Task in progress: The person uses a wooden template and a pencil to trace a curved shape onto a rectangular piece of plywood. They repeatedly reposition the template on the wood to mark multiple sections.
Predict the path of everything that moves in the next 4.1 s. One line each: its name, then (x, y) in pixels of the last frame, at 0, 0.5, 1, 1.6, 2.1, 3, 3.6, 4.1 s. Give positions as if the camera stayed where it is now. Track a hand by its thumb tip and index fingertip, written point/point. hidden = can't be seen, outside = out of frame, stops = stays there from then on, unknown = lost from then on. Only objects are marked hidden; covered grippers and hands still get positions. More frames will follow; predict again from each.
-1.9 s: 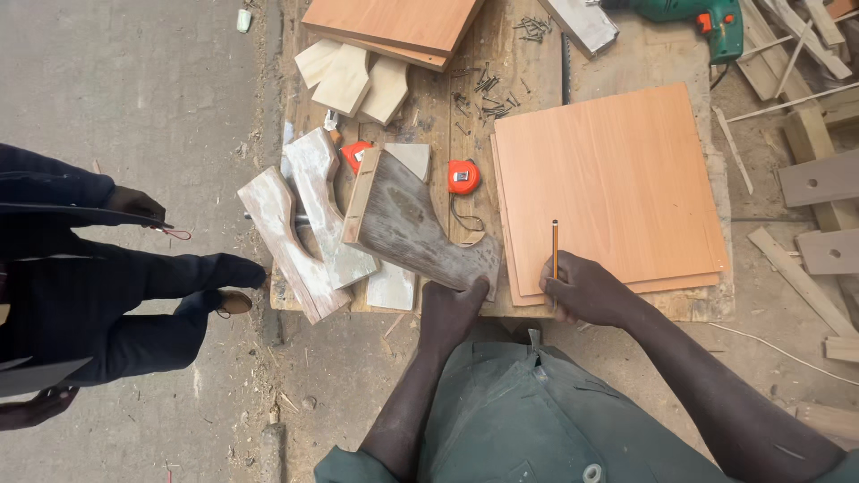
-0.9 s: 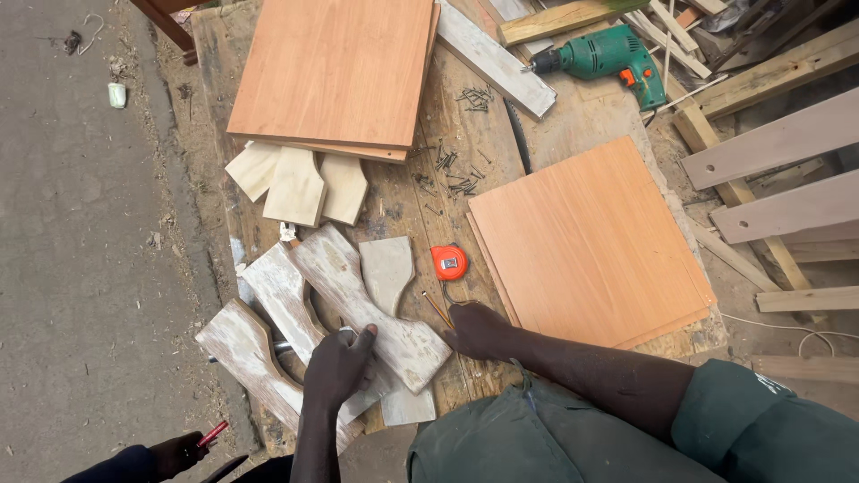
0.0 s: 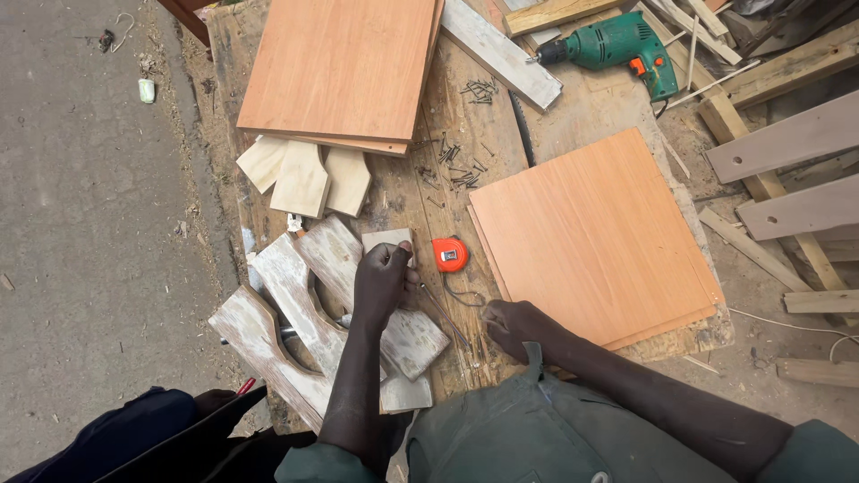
curved wooden template: (346, 279) (346, 279) (346, 279) (346, 279) (346, 279) (362, 293) (356, 281) (356, 269)
orange and black pencil: (445, 302) (453, 305) (560, 247) (696, 309) (729, 323) (669, 313) hidden hidden
square plywood panels with corner holes: (344, 64) (344, 64) (340, 60) (585, 235) (603, 252) stops
orange tape measure with wrist strap: (450, 254) (450, 254) (450, 254) (450, 254) (456, 248) (453, 303) stops
left hand: (405, 241)/(411, 259) (382, 183)/(390, 200) (376, 111)/(365, 110) (544, 336)/(529, 323) (473, 269)/(461, 235) (404, 305)/(342, 298) (381, 312)/(319, 297) (396, 290)/(376, 275)
right hand: (487, 319)/(488, 326) (447, 306)/(466, 308) (552, 258)/(538, 260) (659, 301)/(678, 325) (705, 324)/(701, 341) (648, 312)/(639, 319) outside (364, 461)/(380, 421)

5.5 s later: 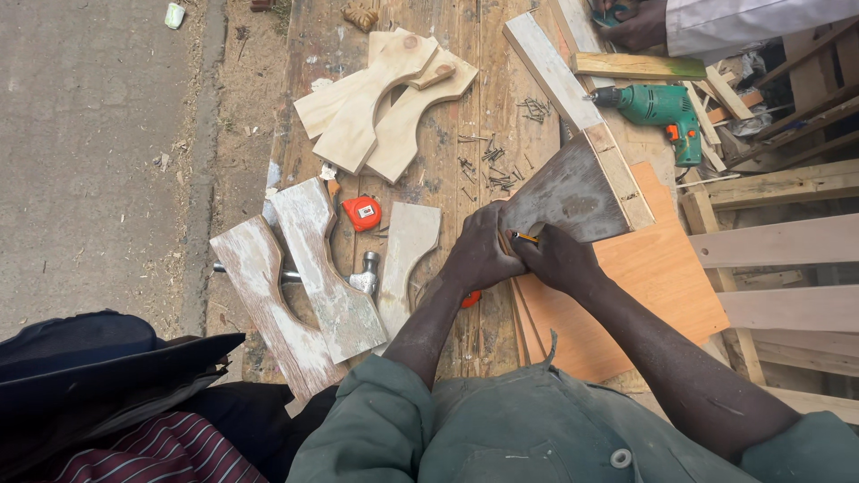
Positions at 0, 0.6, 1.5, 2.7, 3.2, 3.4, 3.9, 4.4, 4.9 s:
curved wooden template: (577, 195) (574, 194) (572, 189) (547, 188) (544, 188) (547, 189) (552, 188) (560, 196) (565, 187)
orange and black pencil: (525, 237) (532, 239) hidden (606, 207) hidden hidden hidden (572, 248) (562, 281)
left hand: (530, 261)/(507, 206) (534, 258)/(508, 212) (544, 255)/(510, 207) (552, 245)/(518, 205) (556, 245)/(523, 198) (555, 244)/(523, 195) (552, 245)/(521, 186) (551, 244)/(521, 194) (553, 244)/(519, 201)
right hand: (509, 243)/(536, 258) (510, 238)/(531, 248) (511, 261)/(530, 252) (585, 204)/(573, 215) (553, 223)/(549, 224) (552, 228)/(549, 229) (552, 230)/(552, 236) (562, 250)/(564, 268) (544, 268)/(539, 272)

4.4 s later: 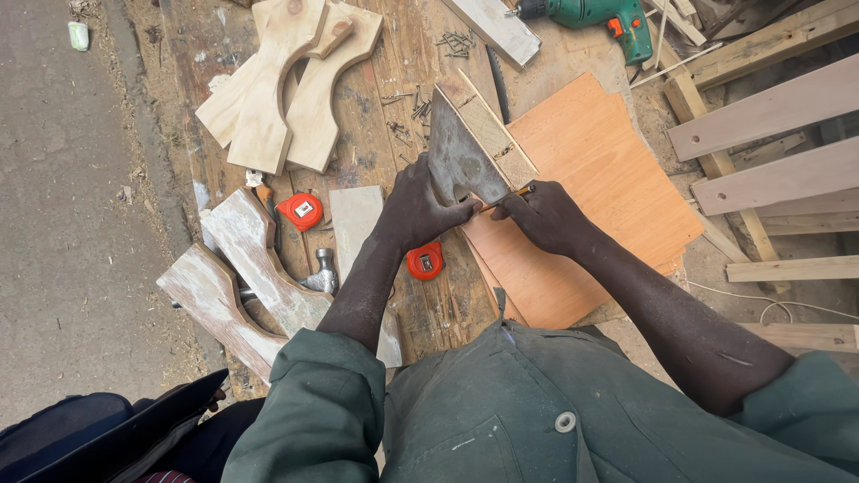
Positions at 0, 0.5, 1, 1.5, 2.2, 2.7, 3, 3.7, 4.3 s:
curved wooden template: (476, 148) (479, 137) (476, 141) (478, 136) (481, 227) (558, 228) (599, 268) (581, 287) (570, 293)
orange and black pencil: (507, 199) (501, 238) (503, 233) (505, 234) (600, 251) (584, 280) (616, 316) hidden hidden
left hand: (478, 203)/(440, 155) (480, 203)/(439, 163) (481, 203)/(441, 163) (478, 204)/(439, 165) (531, 284)/(492, 231) (569, 325)/(532, 312) (594, 344)/(566, 344) (556, 355)/(541, 354) (574, 354)/(539, 337)
right hand: (496, 204)/(505, 221) (479, 230)/(476, 235) (486, 223)/(481, 233) (492, 223)/(489, 231) (571, 252)/(563, 276) (572, 295)/(562, 273) (586, 351)/(577, 306) (586, 397)/(558, 363) (584, 406)/(554, 363)

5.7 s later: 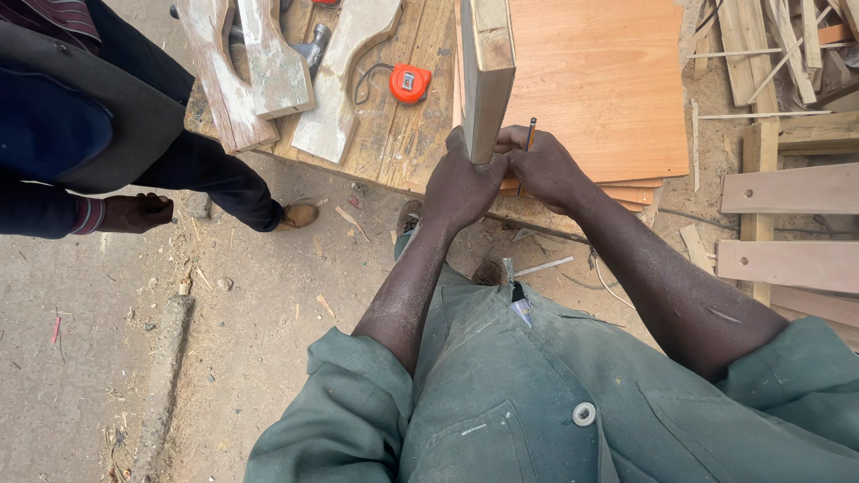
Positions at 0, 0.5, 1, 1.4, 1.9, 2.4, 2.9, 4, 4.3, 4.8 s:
curved wooden template: (486, 67) (489, 67) (547, 74) (512, 54) (495, 59) (475, 56) (491, 44) (479, 47) stops
orange and black pencil: (530, 136) (509, 116) (487, 95) (472, 88) hidden hidden hidden (537, 103) (518, 130) (535, 155)
left hand: (501, 159)/(460, 129) (492, 186)/(461, 147) (473, 199)/(470, 191) (491, 174)/(454, 152) (493, 167)/(459, 139) (487, 164)/(465, 136) (493, 160)/(463, 135) (492, 158)/(468, 133) stops
right hand: (502, 161)/(477, 140) (490, 107)/(478, 106) (475, 121)/(464, 123) (452, 117)/(445, 124) (470, 107)/(476, 116) (481, 190)/(501, 175) (480, 191)/(499, 171) (540, 90)/(533, 119) (510, 130)/(499, 126) (507, 151)/(501, 161)

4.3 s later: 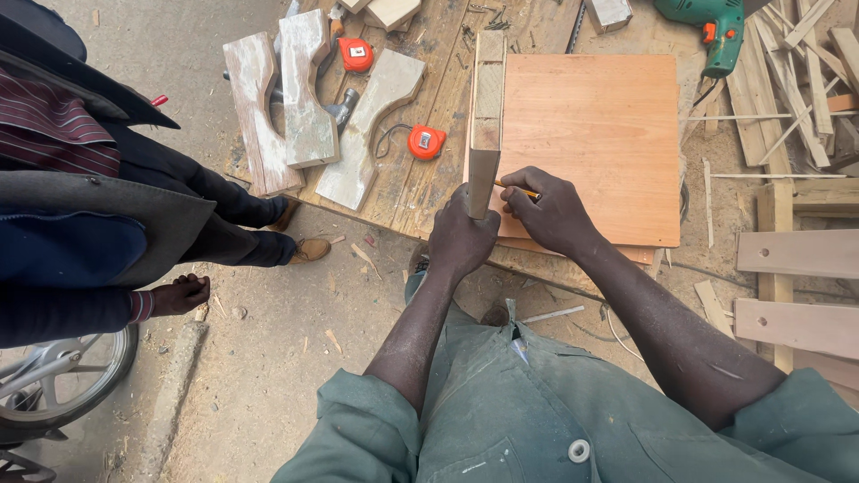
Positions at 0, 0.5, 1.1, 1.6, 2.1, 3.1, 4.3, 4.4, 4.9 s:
curved wooden template: (485, 121) (483, 123) (486, 124) (488, 126) (502, 121) (517, 12) (594, 216) (589, 205) (560, 126)
orange and black pencil: (518, 190) (533, 214) (544, 142) (526, 141) (554, 175) (613, 247) hidden hidden (537, 194)
square plywood panels with corner holes: (580, 145) (580, 145) (580, 145) (580, 145) (580, 145) (586, 160) (595, 162) stops
left hand: (494, 214)/(473, 187) (491, 213)/(472, 186) (492, 216)/(468, 187) (491, 216)/(466, 187) (490, 221)/(469, 197) (473, 101)/(471, 103) (545, 239)/(538, 219) (539, 240)/(535, 209) (477, 216)/(477, 187)
right hand: (510, 191)/(501, 186) (507, 210)/(501, 218) (525, 149)/(521, 157) (494, 145)/(505, 174) (526, 147)/(527, 164) (606, 244)/(598, 253) (570, 239)/(569, 215) (554, 233)/(555, 217) (503, 218)/(523, 203)

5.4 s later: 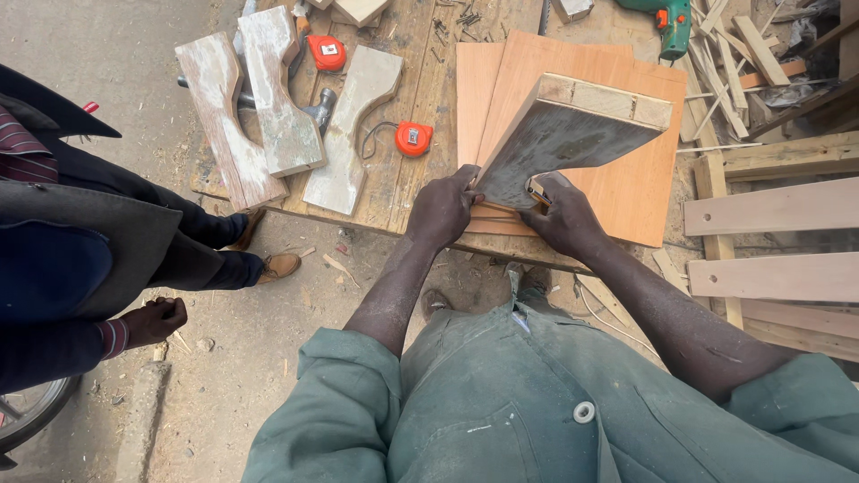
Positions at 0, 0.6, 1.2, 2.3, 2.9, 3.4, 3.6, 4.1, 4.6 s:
curved wooden template: (564, 137) (567, 133) (564, 139) (525, 194) (557, 134) (492, 149) (497, 157) (520, 148) (521, 149)
orange and black pencil: (537, 197) (526, 208) (526, 211) hidden (581, 204) outside (715, 31) hidden hidden
left hand: (472, 194)/(480, 177) (483, 196)/(483, 170) (473, 201)/(475, 172) (550, 215)/(492, 190) (559, 195)/(499, 183) (562, 184)/(521, 178) (568, 187)/(504, 169) (574, 180)/(504, 170) (565, 183)/(500, 174)
right hand: (518, 210)/(527, 185) (518, 212)/(532, 196) (518, 213)/(532, 192) (528, 226)/(547, 230) (597, 210)/(576, 200) outside/(824, 18) (701, 26)/(659, 70) (529, 173)/(522, 172) (547, 169)/(546, 176)

